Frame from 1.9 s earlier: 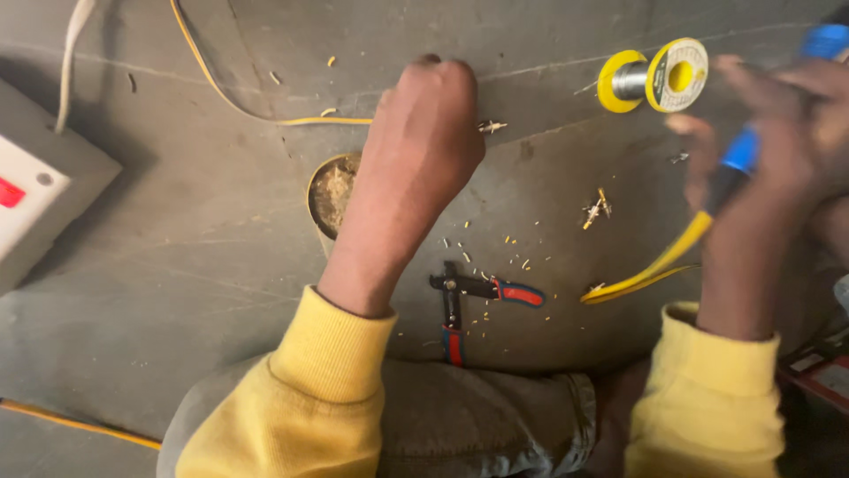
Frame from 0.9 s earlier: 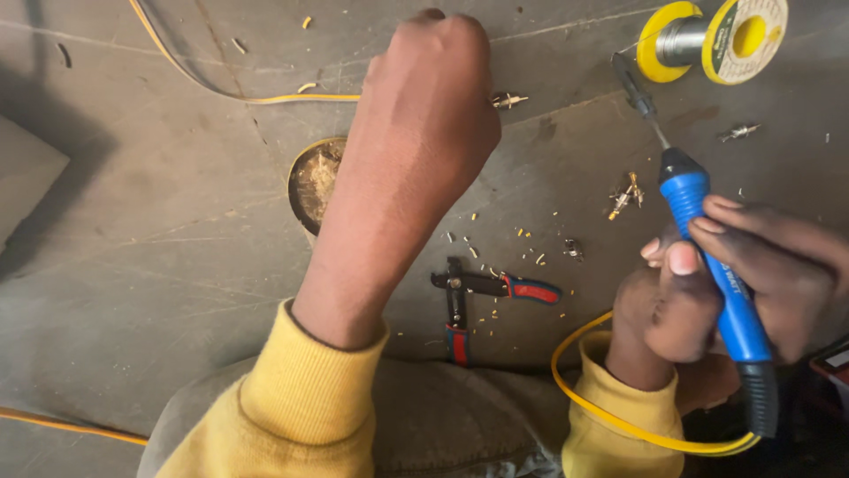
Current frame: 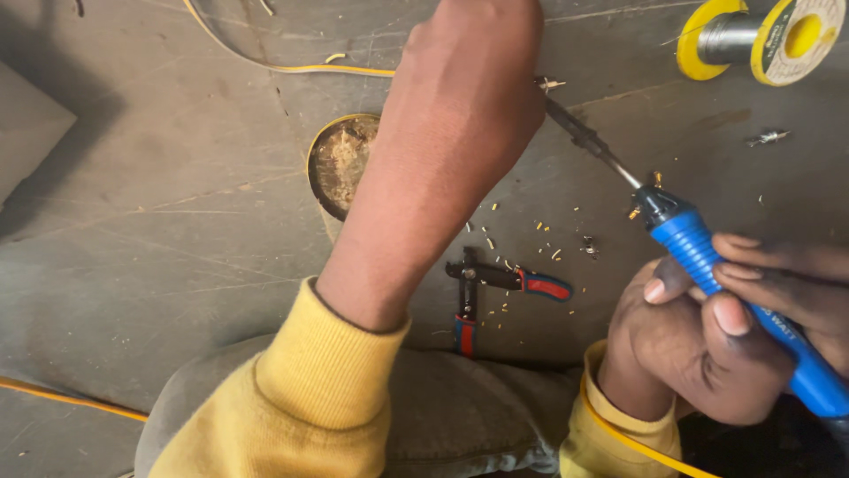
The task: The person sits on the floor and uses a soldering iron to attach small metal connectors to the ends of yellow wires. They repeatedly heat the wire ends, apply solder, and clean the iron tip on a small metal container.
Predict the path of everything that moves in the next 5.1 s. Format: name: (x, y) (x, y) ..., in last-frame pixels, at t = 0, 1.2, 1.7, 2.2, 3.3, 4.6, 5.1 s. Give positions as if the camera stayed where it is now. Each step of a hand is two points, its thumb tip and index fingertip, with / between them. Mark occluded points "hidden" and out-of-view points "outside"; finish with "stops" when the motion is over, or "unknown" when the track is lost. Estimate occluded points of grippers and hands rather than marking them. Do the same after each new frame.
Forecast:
blue soldering iron: (703, 263) (707, 245) (643, 287) (651, 278) outside stops
short yellow wire: (305, 69) (296, 76) (307, 77) (303, 79) outside outside outside
round yellow flux tin: (344, 162) (344, 162) (344, 162) (344, 162) (388, 152) outside (579, 7)
left hand: (499, 66)/(509, 37) (499, 63)/(506, 51) (508, 70)/(511, 44) (503, 70)/(509, 43) outside outside outside
right hand: (736, 313)/(742, 281) (725, 286)/(736, 266) (654, 322)/(660, 292) (685, 324)/(678, 293) (361, 222)/(440, 80) (485, 115)/(661, 13) (495, 92)/(682, 13)

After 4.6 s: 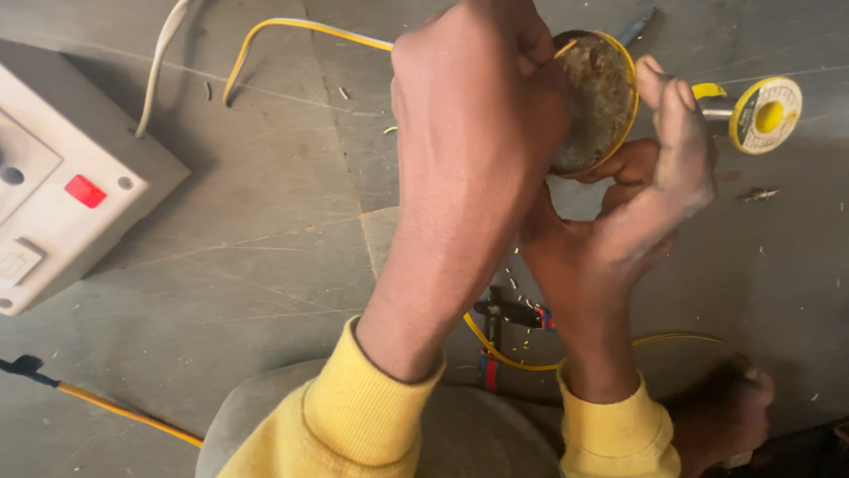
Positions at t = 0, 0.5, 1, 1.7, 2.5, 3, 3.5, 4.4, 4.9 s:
blue soldering iron: (637, 27) (637, 27) (637, 27) (561, 158) (805, 243) (669, 155) (649, 132) (726, 200) (732, 250)
short yellow wire: (345, 35) (370, 34) (367, 9) (367, 35) (384, 44) (373, 67) (411, 58) (417, 75) (291, 115)
round yellow flux tin: (590, 104) (604, 109) (626, 122) (425, 174) stops
small metal connector: hidden hidden (607, 18) (560, 91) (575, 75) (568, 140) (565, 126) (577, 127) (569, 142)
left hand: (536, 66)/(533, 52) (549, 49)/(563, 44) (568, 38)/(576, 32) (536, 59)/(536, 35) (520, 80)/(552, 40) (543, 98)/(559, 64) (532, 128)/(540, 109) (530, 123)/(555, 93) (531, 135)/(547, 119)
right hand: (528, 182)/(668, 126) (537, 164)/(682, 127) (550, 182)/(734, 138) (523, 246)/(509, 193) (766, 267)/(815, 229) (580, 176)/(592, 157) (574, 143)/(582, 132) (675, 187)/(694, 181) (762, 307)/(773, 300)

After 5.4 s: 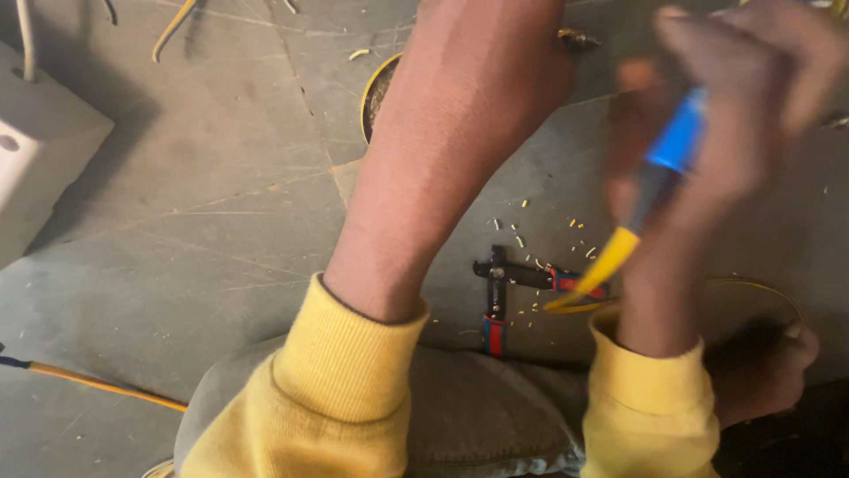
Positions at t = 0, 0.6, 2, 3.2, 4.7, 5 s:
blue soldering iron: (686, 130) (660, 50) (786, 158) (785, 144) stops
short yellow wire: (190, 18) (184, 10) outside outside outside outside
small metal connector: (574, 36) (573, 32) (587, 16) outside outside outside
right hand: (653, 87)/(681, 53) (591, 85)/(589, 32) (840, 191)/(848, 171) (829, 180)/(808, 152) (811, 185)/(793, 167) (807, 186)/(791, 167)

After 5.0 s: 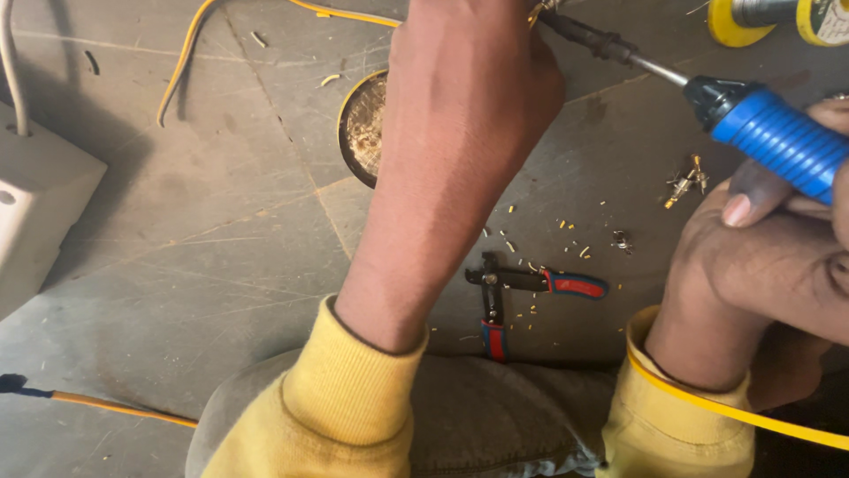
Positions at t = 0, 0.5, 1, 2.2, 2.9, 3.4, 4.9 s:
blue soldering iron: (783, 141) (787, 149) (782, 155) (780, 120) (755, 171) (751, 165) (756, 184)
small metal connector: (548, 5) (560, 16) (560, 21) (564, 10) hidden hidden (576, 8)
left hand: (515, 39)/outside (507, 46)/(510, 8) (507, 47)/(516, 17) (499, 38)/(512, 12) (509, 16)/(510, 11) (513, 21)/(507, 18) (528, 9)/(513, 16)
right hand: (807, 181)/(789, 162) (809, 188)/(793, 173) (808, 189)/(791, 177) (792, 209)/(781, 202) (817, 223)/(811, 194) (809, 208)/(801, 189) (796, 226)/(790, 196)

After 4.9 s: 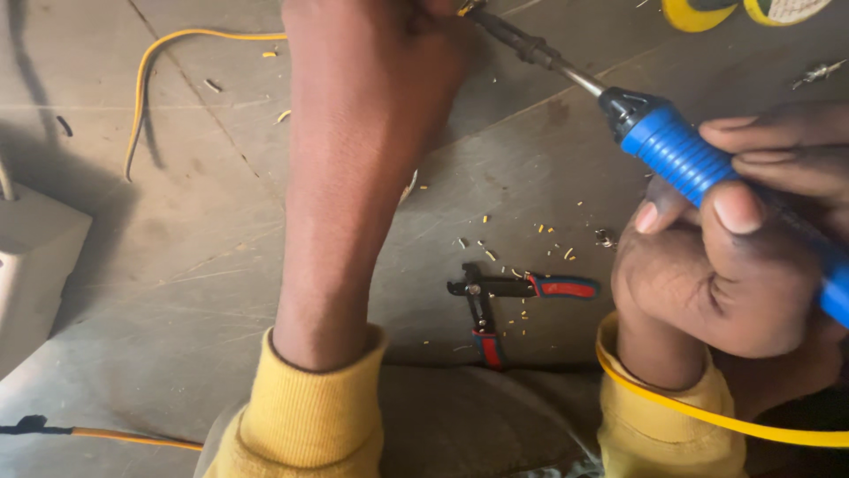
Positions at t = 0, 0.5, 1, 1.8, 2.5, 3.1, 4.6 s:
blue soldering iron: (690, 162) (738, 153) (637, 79) (585, 76) (587, 59) (795, 146) (664, 201)
short yellow wire: (232, 36) (224, 42) (243, 57) (251, 51) (264, 74) (283, 84) (279, 80)
small metal connector: (474, 5) (474, 5) (510, 98) (489, 91) (484, 72) (490, 72) (478, 61)
left hand: (429, 12)/(410, 22) (424, 24)/(437, 14) (448, 45)/(465, 45) (439, 82)/(441, 83) (458, 83)/(444, 79) (454, 84)/(442, 75) (443, 90)/(424, 61)
right hand: (734, 202)/(726, 172) (821, 209)/(793, 156) (533, 100)/(555, 76) (500, 106)/(505, 84) (498, 89)/(506, 68) (772, 208)/(780, 195) (674, 210)/(681, 202)

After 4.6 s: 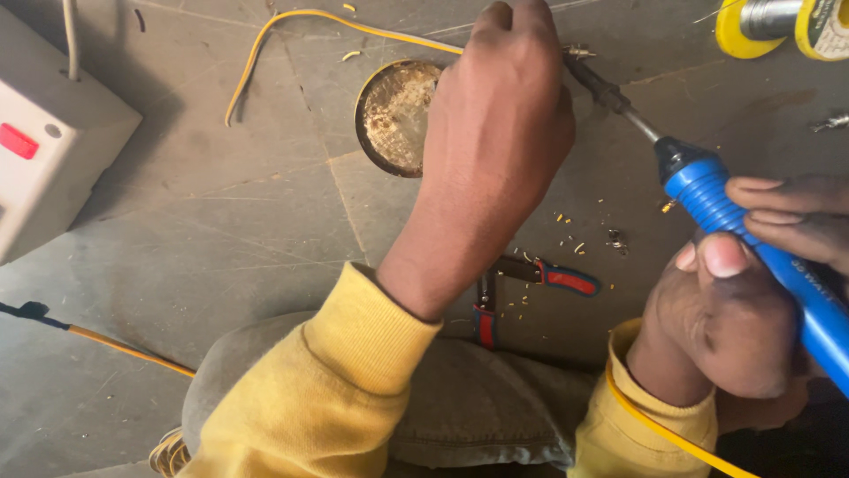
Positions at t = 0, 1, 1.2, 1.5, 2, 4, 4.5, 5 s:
blue soldering iron: (727, 223) (780, 188) (767, 133) (641, 45) stops
round yellow flux tin: (399, 117) (399, 117) (399, 117) (399, 117) (399, 117) (472, 112) (688, 57) (721, 22)
small metal connector: (580, 53) (579, 52) (579, 52) (580, 47) (572, 21) hidden hidden hidden
left hand: (534, 75)/(525, 42) (527, 77)/(527, 36) (527, 76)/(528, 33) (556, 79)/(533, 34) (540, 55)/(530, 37) unknown
right hand: (735, 233)/(741, 227) (764, 217)/(802, 195) (727, 155)/(769, 127) (651, 96)/(630, 34) (677, 126)/(660, 69) (427, 178)/(517, 52) (709, 130)/(745, 5) (840, 71)/outside

